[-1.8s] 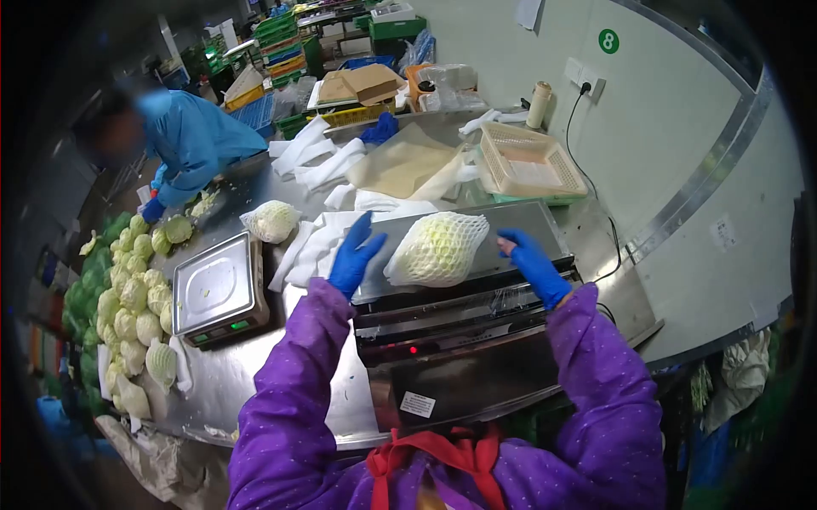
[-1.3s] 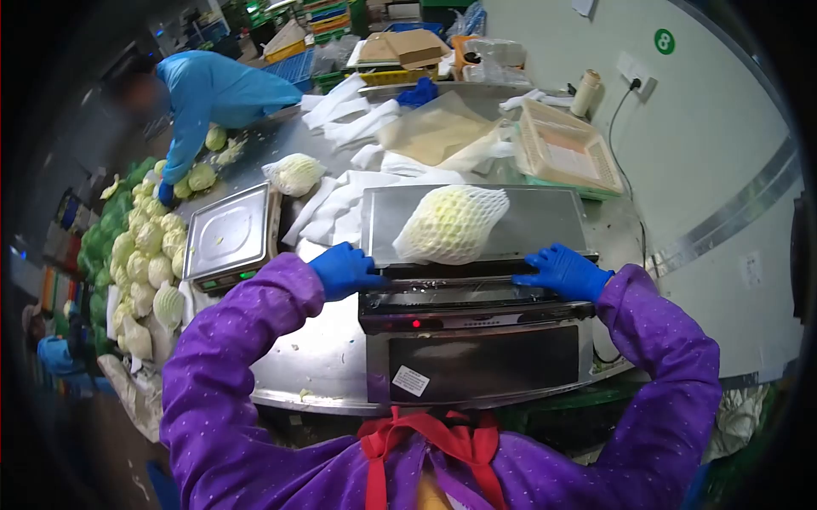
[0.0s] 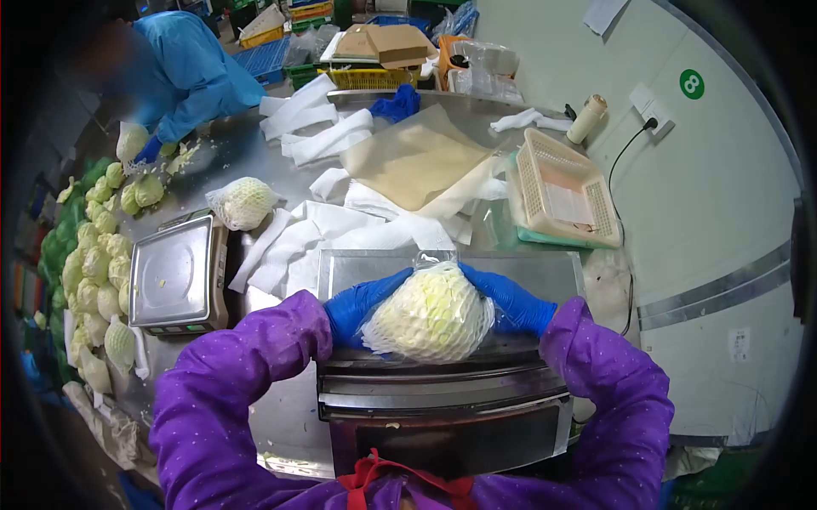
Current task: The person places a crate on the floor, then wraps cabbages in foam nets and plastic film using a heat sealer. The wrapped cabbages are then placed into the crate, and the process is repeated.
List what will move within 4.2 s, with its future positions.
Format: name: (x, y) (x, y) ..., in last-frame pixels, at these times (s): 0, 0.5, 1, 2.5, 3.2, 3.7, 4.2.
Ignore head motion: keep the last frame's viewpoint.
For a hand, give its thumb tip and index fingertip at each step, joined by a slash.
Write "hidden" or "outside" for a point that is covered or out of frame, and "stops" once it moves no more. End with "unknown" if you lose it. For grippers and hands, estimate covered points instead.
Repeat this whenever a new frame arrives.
cabbage in foam net: (429, 314) (440, 440) (436, 475) (355, 505) outside outside outside
left hand: (397, 346)/(414, 270) (393, 476)/(416, 406) (402, 491)/(417, 455) (330, 477)/(346, 469) outside/(445, 509) outside outside
right hand: (467, 285)/(450, 273) (485, 458)/(476, 416) (523, 474)/(500, 465) (356, 462)/(361, 464) outside outside outside

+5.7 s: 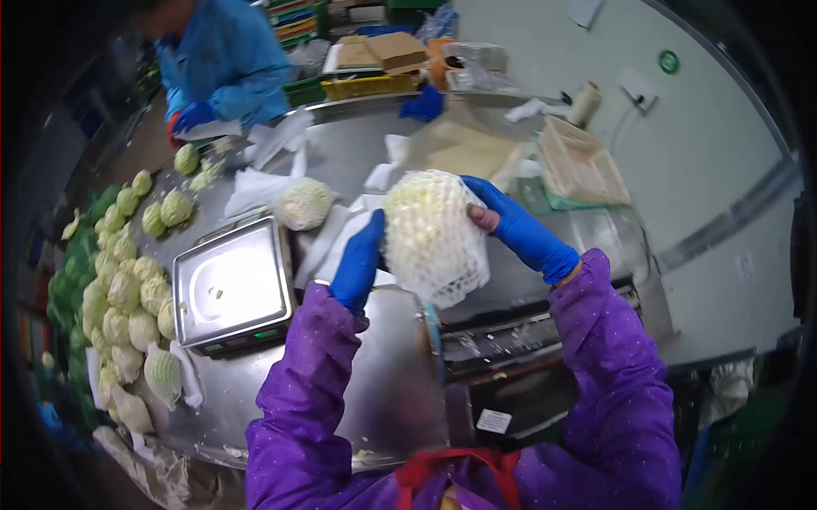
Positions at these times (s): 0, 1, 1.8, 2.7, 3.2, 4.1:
cabbage in foam net: (434, 236) (549, 263) (544, 252) (546, 405) (537, 426) (555, 486)
left hand: (377, 214)/(397, 218) (464, 340)/(488, 339) (499, 277)/(520, 218) (529, 441)/(520, 401) (493, 450)/(491, 442) (558, 482)/(559, 406)
right hand: (471, 210)/(457, 183) (602, 306)/(594, 307) (579, 253)/(567, 219) (604, 398)/(594, 392) (598, 403)/(588, 416) (549, 429)/(526, 413)

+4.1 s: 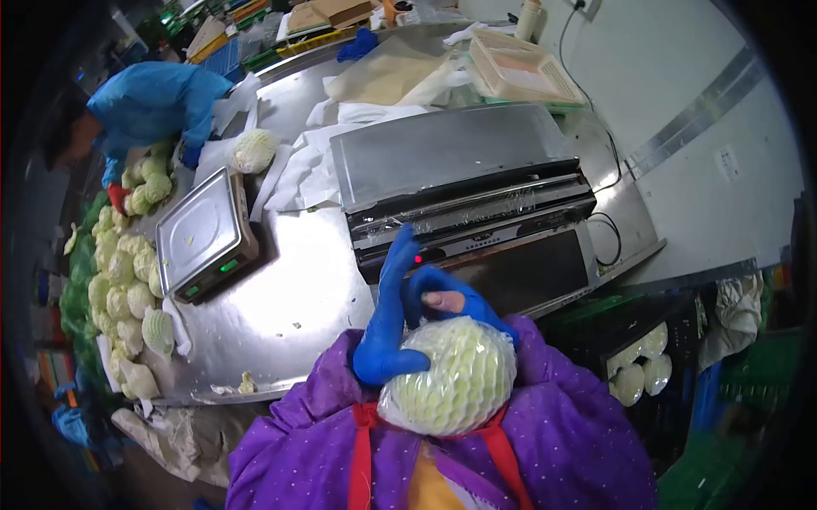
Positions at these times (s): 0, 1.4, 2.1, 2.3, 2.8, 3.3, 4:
cabbage in foam net: (451, 376) (624, 416) hidden hidden hidden hidden hidden
cabbage in foam net: (253, 150) (253, 150) (253, 150) (252, 148) (266, 132) (355, 101) (407, 141)
left hand: (425, 356)/(422, 259) (555, 331)/(566, 330) (254, 176)/(259, 173) (266, 144)/(237, 163) (266, 130)/(249, 132) (321, 94)/(317, 83) (381, 136)/(363, 118)
right hand: (434, 298)/(408, 281) (636, 421)/(627, 415) (591, 218)/(583, 217) (526, 185)/(523, 184) (523, 202)/(522, 202) (392, 95)/(396, 82) (439, 111)/(434, 105)

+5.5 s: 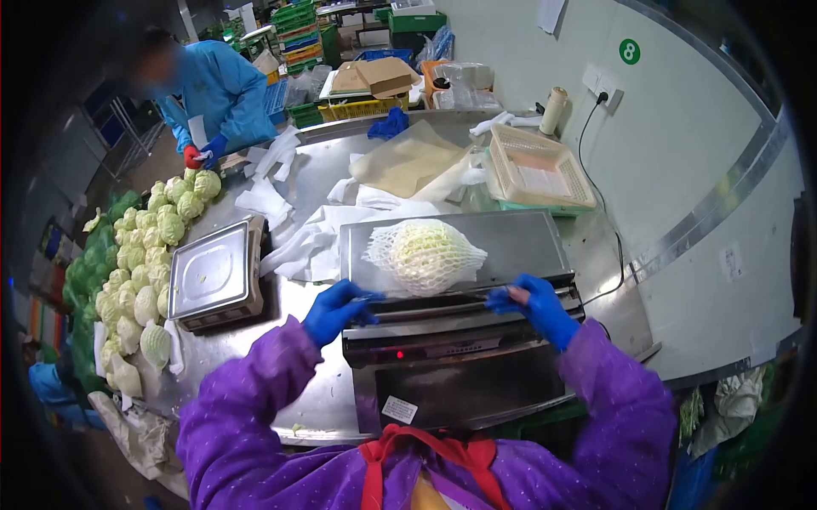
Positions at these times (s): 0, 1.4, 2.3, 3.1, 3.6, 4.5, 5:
cabbage in foam net: (426, 256) (438, 398) (427, 427) (393, 405) (331, 477) (376, 499) outside
left hand: (363, 301)/(363, 303) (406, 410)/(414, 388) (365, 434)/(372, 433) (378, 398)/(371, 386) (325, 457)/(339, 408) (461, 489)/(476, 503) (517, 488)/(524, 500)
right hand: (511, 288)/(509, 292) (514, 378)/(494, 379) (490, 424)/(484, 428) (416, 382)/(413, 379) (333, 433)/(316, 422) outside/(365, 467) outside

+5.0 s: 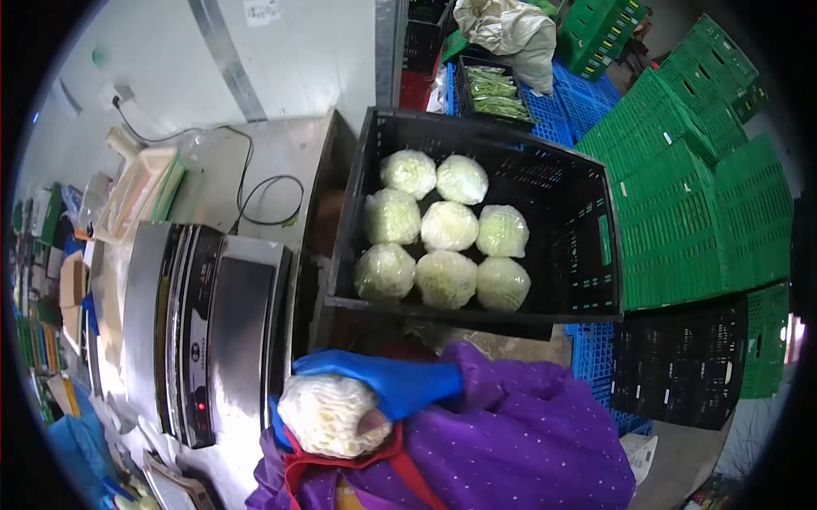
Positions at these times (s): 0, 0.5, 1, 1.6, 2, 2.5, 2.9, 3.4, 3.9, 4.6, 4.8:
cabbage in foam net: (332, 413) (526, 182) (515, 188) (506, 189) hidden hidden hidden hidden hidden hidden hidden
left hand: (294, 382)/(327, 374) (506, 230)/(497, 203) (509, 209)/(505, 170) (491, 179)/(478, 157) (155, 378)/(143, 359) outside outside outside outside outside outside
right hand: (356, 439)/(304, 372) (561, 175)/(539, 162) (536, 186)/(516, 181) (521, 134)/(515, 133) (297, 188)/(297, 194) (138, 440)/(144, 436) (146, 466)/(152, 459) (163, 479)/(166, 476) (180, 504)/(185, 498) outside outside

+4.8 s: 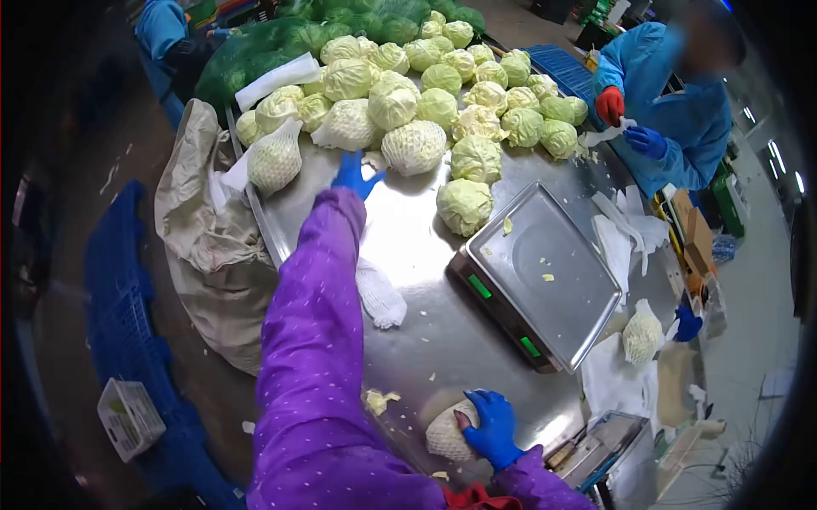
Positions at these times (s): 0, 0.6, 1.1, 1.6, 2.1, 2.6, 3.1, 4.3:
cabbage in foam net: (453, 431) (484, 476) stops
cabbage in foam net: (414, 147) (414, 147) (414, 148) (411, 201) (354, 249) (395, 256) (394, 287) (496, 396)
cabbage in foam net: (347, 125) (347, 125) (347, 125) (358, 117) (326, 180) (321, 235) (331, 253) (413, 413)
left hand: (383, 174)/(361, 147) (368, 262)/(351, 238) (366, 261)/(343, 229) (362, 115)/(359, 94) (337, 150)/(336, 137) (318, 197)/(325, 183) (328, 244)/(328, 215) (294, 165)/(279, 146)
right hand: (459, 416)/(470, 394) (514, 422)/(519, 415) (396, 150)/(415, 136) (375, 215)/(389, 193) (334, 215)/(358, 188) (390, 246)/(420, 228) (378, 238)/(407, 225) (504, 395)/(517, 383)

